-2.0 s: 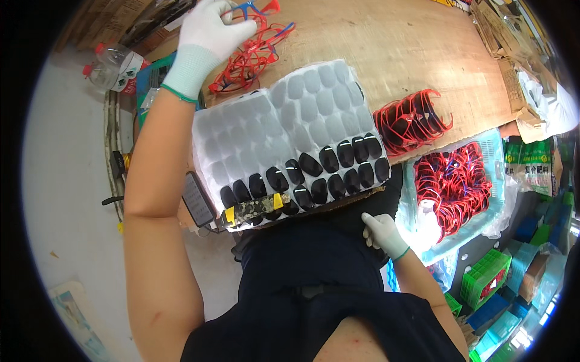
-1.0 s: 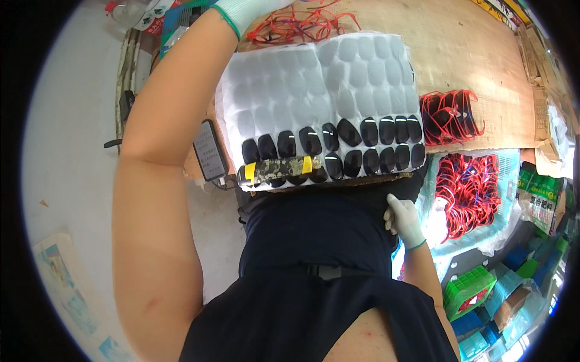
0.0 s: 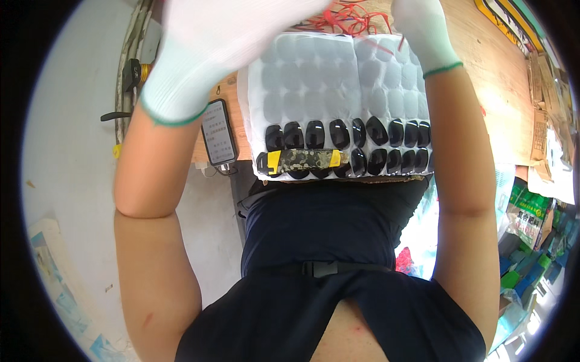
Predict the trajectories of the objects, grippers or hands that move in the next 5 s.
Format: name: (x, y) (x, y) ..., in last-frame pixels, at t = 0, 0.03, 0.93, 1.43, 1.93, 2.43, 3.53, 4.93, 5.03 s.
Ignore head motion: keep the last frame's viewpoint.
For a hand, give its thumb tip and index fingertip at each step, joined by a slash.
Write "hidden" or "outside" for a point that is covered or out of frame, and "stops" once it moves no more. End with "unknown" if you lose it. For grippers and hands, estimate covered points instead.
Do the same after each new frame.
red and blue sunglasses frame: hidden hidden (164, 159) (168, 189) (192, 185) (233, 145) (236, 145) (235, 138) (233, 139)
camouflage and yellow utility knife: (304, 160) (304, 160) (295, 158) (306, 94) (313, 91) stops
left hand: outside outside (175, 180)/(169, 153) (179, 210)/(171, 189) (204, 200)/(201, 179) (255, 159)/(239, 142) (267, 162)/(246, 142) (272, 160)/(243, 135) (270, 159)/(242, 136)
right hand: outside outside (317, 167)/(318, 152) (328, 109)/(328, 92) (373, 131)/(381, 118) (368, 148)/(378, 135) (308, 181)/(300, 164) (301, 175)/(297, 159) (301, 175)/(297, 159)

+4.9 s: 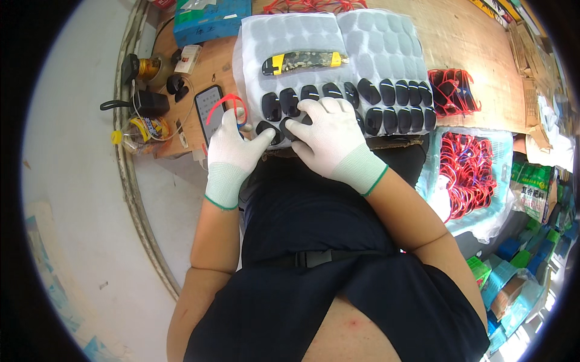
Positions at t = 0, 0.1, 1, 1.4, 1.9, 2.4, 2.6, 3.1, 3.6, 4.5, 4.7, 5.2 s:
red and blue sunglasses frame: (232, 116) (231, 116) (219, 118) (235, 91) (327, 104) (432, 177) (421, 189) (405, 190) (357, 189) (340, 120) (345, 120) (347, 113)
dark sunglass lens: (369, 91) (369, 91) (368, 90) (367, 89) (359, 113) (448, 178) (436, 194) (422, 195) (370, 194) (355, 131) (361, 126) (359, 116)
left hand: (270, 134)/(240, 114) (268, 133)/(239, 115) (250, 126)/(227, 114) (237, 115)/(246, 93) (329, 130)/(335, 109) (417, 196)/(425, 187) (407, 213)/(419, 198) (402, 214)/(404, 197) (354, 216)/(358, 199) (328, 142)/(331, 152) (337, 140)/(343, 137) (348, 128)/(351, 97)
right hand: (300, 143)/(295, 127) (300, 143)/(295, 127) (337, 106)/(344, 97) (369, 97)/(375, 90) (366, 125)/(372, 102) (449, 179)/(446, 155) (446, 187)/(420, 180) (434, 191)/(408, 183) (383, 189)/(362, 184) (370, 117)/(351, 138) (370, 130)/(359, 144) (367, 124)/(355, 134)

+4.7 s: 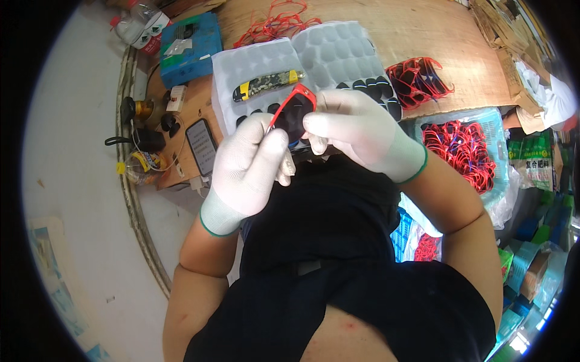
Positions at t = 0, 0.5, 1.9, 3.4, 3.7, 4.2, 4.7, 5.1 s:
red and blue sunglasses frame: (285, 118) (279, 112) (412, 134) (332, 137) (334, 142) (318, 152) (320, 140) (318, 131)
dark sunglass lens: (294, 117) (291, 112) (404, 153) hidden hidden hidden hidden hidden
dark sunglass lens: hidden hidden hidden (327, 142) (329, 148) (317, 156) (316, 139) (314, 128)
left hand: (279, 135)/(290, 133) (293, 126)/(292, 100) (336, 120)/(329, 109) (315, 132)/(322, 134) (315, 134)/(324, 139) (309, 147)/(313, 146) (313, 156)/(314, 147) (312, 145)/(311, 150)
right hand: (307, 120)/(305, 136) (306, 117)/(302, 130) (395, 154)/(402, 128) (340, 153)/(331, 154) (340, 162)/(334, 161) (325, 173)/(322, 171) (329, 163)/(327, 163) (322, 152)/(324, 152)

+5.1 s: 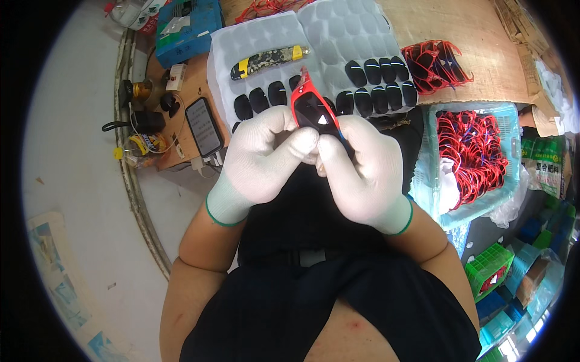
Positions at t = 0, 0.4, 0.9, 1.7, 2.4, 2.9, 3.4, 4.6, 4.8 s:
red and blue sunglasses frame: (321, 116) (328, 125) (352, 130) (452, 62) stops
red and blue sunglasses frame: hidden hidden hidden hidden (250, 57) (226, 102) (268, 106) (317, 168) (310, 143)
dark sunglass lens: (314, 114) (321, 122) (352, 129) hidden hidden hidden hidden hidden hidden
dark sunglass lens: (344, 103) (344, 103) (344, 103) (344, 103) (344, 103) (343, 108) hidden (323, 173) (315, 144)
left hand: (311, 134)/(311, 138) (317, 144)/(319, 148) (345, 134)/(340, 141) outside (245, 79)/(240, 61) (240, 122)/(235, 96) (278, 127)/(278, 98) (300, 194)/(306, 196) (297, 167)/(306, 166)
right hand: (323, 142)/(325, 142) (332, 155)/(331, 146) (352, 144)/(368, 146) (456, 58)/(455, 66) (387, 90)/(392, 82) (340, 119)/(347, 106) (296, 161)/(275, 132) (341, 177)/(325, 177) (329, 147)/(326, 160)

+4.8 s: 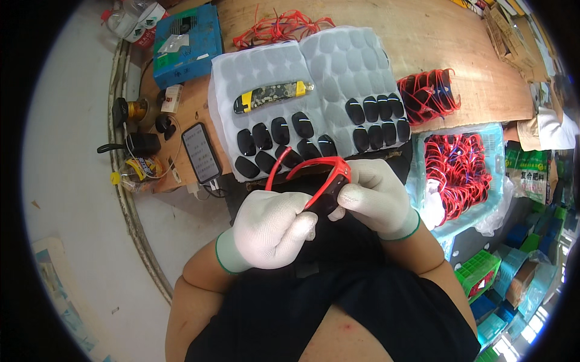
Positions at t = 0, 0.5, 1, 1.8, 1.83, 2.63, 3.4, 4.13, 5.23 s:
red and blue sunglasses frame: (322, 193) (316, 188) (343, 199) (404, 162) (406, 164) (349, 164) (352, 149) (328, 170) (446, 89)
dark sunglass lens: (328, 196) (325, 190) (359, 197) (415, 175) (416, 178) hidden hidden hidden hidden
dark sunglass lens: (327, 147) (327, 147) (327, 147) (340, 146) (341, 148) (349, 169) (357, 146) (351, 161) hidden
left hand: (312, 216)/(318, 213) (322, 210)/(325, 187) (334, 218)/(354, 199) (336, 158)/(324, 142) (342, 159)/(329, 143) (334, 160)/(336, 158) (350, 166)/(352, 165) (347, 159)/(339, 152) (245, 2)/(234, 3)
right hand: (339, 197)/(335, 207) (334, 204)/(330, 197) (359, 208)/(361, 186) (400, 190)/(412, 141) (399, 186)/(410, 144) (360, 187)/(352, 189) (357, 175)/(356, 161) (354, 184)/(360, 178) (369, 112)/(376, 109)

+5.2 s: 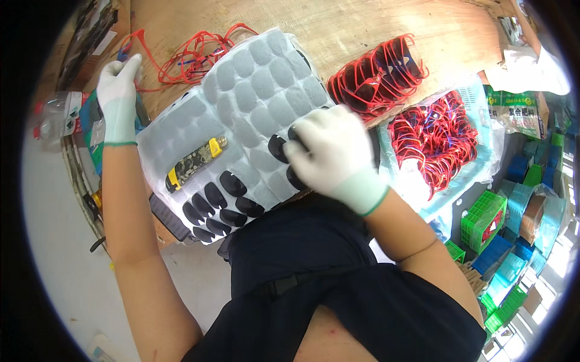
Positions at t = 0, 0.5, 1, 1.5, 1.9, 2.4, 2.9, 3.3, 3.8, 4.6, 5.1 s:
red and blue sunglasses frame: (130, 51) (161, 193) (227, 238) (254, 250) (255, 256) (268, 256) (270, 249) (302, 209) (264, 234) (252, 246) (250, 236)
dark sunglass lens: (279, 148) (263, 170) (236, 234) (265, 249) (267, 259) (274, 262) (293, 258) (305, 242) hidden hidden hidden
dark sunglass lens: (233, 184) (233, 184) (233, 184) (233, 184) (233, 184) (233, 184) (233, 184) (232, 171) (262, 237) (254, 244) (247, 230)
left hand: (136, 59)/(131, 62) (180, 211)/(162, 177) (236, 253)/(239, 243) (254, 275)/(260, 269) (253, 279)/(259, 265) (262, 278)/(250, 265) (215, 196)/(218, 191) (239, 176)/(219, 173) (237, 247)/(234, 229) (226, 248)/(238, 234) (243, 256)/(241, 237)
right hand: (297, 145)/(305, 137) (266, 175)/(266, 169) (246, 233)/(239, 214) (267, 241)/(268, 245) (274, 264)/(273, 257) (271, 269)/(281, 270) (310, 266)/(299, 254) (307, 248)/(301, 187) (282, 261)/(275, 248) (275, 261)/(269, 263) (268, 256)/(271, 250)

